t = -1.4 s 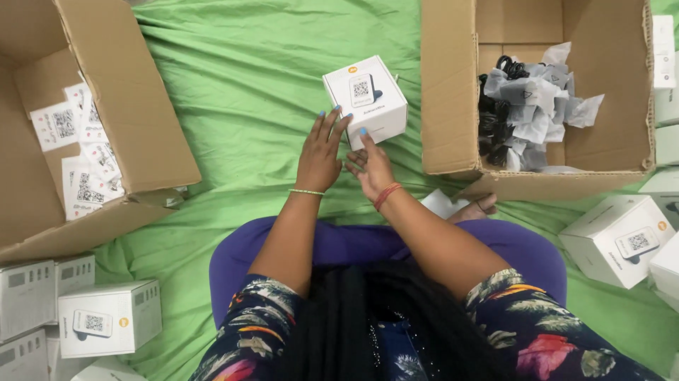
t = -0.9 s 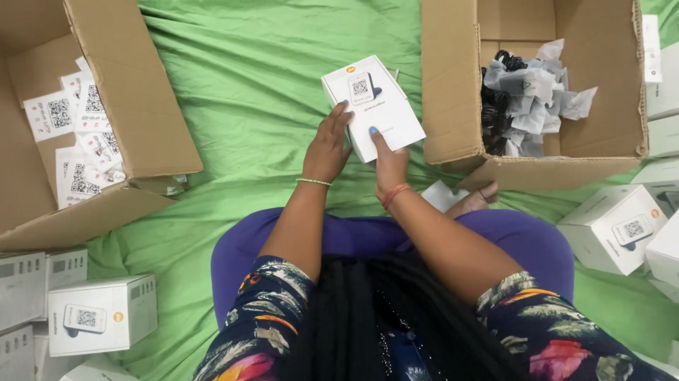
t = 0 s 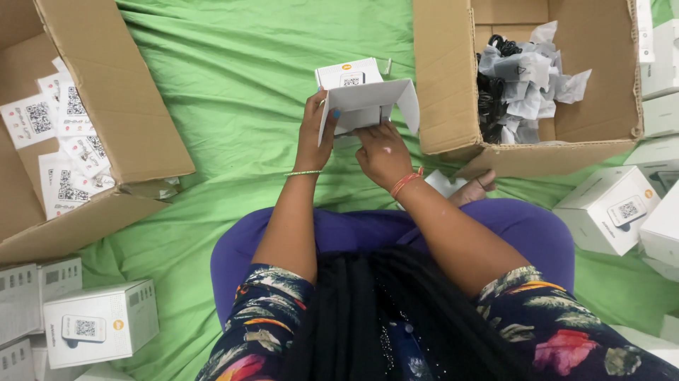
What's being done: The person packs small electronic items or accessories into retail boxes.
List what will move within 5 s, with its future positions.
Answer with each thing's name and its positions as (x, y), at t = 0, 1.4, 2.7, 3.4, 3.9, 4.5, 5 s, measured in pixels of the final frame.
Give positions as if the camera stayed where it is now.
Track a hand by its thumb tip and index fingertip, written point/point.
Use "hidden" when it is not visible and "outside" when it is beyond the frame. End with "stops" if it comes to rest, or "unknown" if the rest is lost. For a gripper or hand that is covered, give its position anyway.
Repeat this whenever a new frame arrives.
white retail box with QR code picture: (355, 97) (363, 92) (361, 84) (360, 79) (362, 83) (380, 95) (426, 100)
wrapped charger with black cable: hidden hidden hidden hidden hidden (435, 117) (480, 65)
left hand: (335, 112)/(338, 96) (343, 88)/(343, 79) (340, 101)/(338, 78) (338, 107)/(345, 81) (339, 103)/(342, 82) (324, 134)/(354, 97) (489, 77)/(487, 54)
right hand: (362, 148)/(359, 128) (354, 103)/(351, 93) (340, 108)/(344, 92) (347, 105)/(353, 93) (349, 107)/(352, 100) (446, 127)/(443, 117) (517, 51)/(498, 57)

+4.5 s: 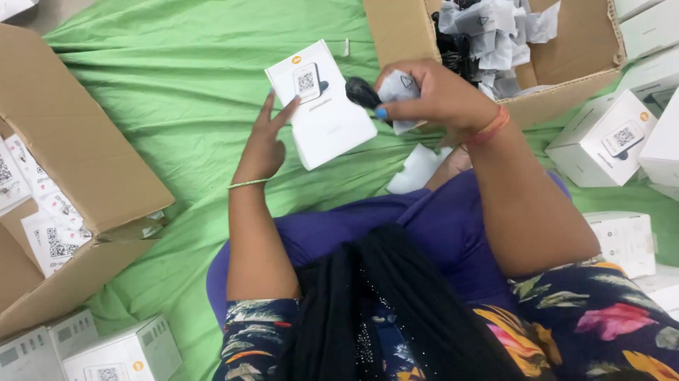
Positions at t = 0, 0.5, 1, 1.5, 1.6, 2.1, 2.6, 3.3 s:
white retail box with QR code picture: (312, 95) (347, 94) (347, 94) (309, 108) (309, 106) (310, 100) (296, 102) (292, 92)
wrapped charger with black cable: (386, 97) (426, 26) (469, 21) (469, 21) hidden hidden hidden hidden
left hand: (279, 145)/(296, 100) (424, 43)/(417, 17) (308, 135)/(282, 111) (311, 147)/(281, 113) (309, 137)/(272, 107) (312, 135)/(263, 78) (307, 111)/(283, 78) (296, 107)/(283, 82)
right hand: (380, 115)/(377, 103) (452, 4)/(435, 15) (361, 67)/(373, 25) (344, 136)/(324, 95) (343, 124)/(329, 82) (362, 68)/(351, 57) (329, 161)/(315, 138) (315, 101)/(307, 90)

